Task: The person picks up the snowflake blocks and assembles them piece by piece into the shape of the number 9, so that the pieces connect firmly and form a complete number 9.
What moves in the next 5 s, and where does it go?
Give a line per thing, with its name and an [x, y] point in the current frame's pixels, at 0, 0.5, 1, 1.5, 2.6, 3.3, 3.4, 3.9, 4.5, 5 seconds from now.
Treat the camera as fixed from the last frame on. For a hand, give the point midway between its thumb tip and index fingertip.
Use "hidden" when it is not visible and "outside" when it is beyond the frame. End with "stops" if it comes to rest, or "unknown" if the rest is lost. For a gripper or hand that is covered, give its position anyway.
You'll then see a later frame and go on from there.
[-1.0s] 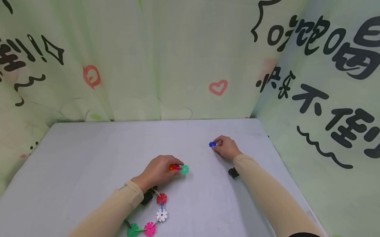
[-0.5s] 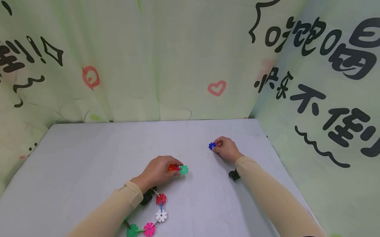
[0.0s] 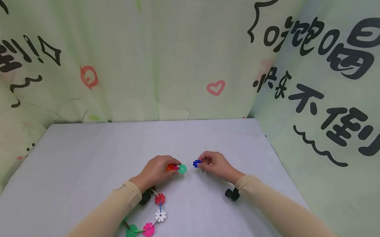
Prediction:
dark blue snowflake block: [197, 163] [191, 168] [189, 168] [189, 168] [188, 169] [190, 171] [190, 171] [191, 171] [198, 188] [200, 193]
multicolored snowflake block assembly: [151, 190] [151, 190] [152, 190] [151, 190] [152, 191] [151, 190] [151, 190] [152, 191] [158, 182] [162, 177]
left hand: [185, 168] [184, 168] [185, 167] [185, 167] [185, 168] [174, 167] [169, 168] [149, 186] [159, 176] [164, 167]
right hand: [204, 164] [198, 169] [196, 169] [195, 170] [191, 166] [189, 165] [190, 164] [191, 165] [191, 171] [191, 172]

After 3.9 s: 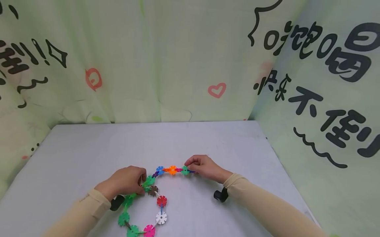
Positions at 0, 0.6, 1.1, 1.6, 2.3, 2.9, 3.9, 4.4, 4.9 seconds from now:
dark blue snowflake block: [192, 172] [199, 189] [201, 194] [200, 193] [189, 206] [184, 209] [164, 212] stops
multicolored snowflake block assembly: [154, 191] [160, 182] [164, 177] [164, 177] [176, 168] [177, 168] [182, 172] [183, 172] [185, 174]
left hand: [151, 186] [160, 176] [165, 167] [142, 177] [159, 164] [160, 165] [170, 161] [171, 165] [172, 167]
right hand: [192, 166] [192, 172] [192, 172] [181, 167] [196, 167] [194, 166] [199, 174] [199, 175] [200, 169]

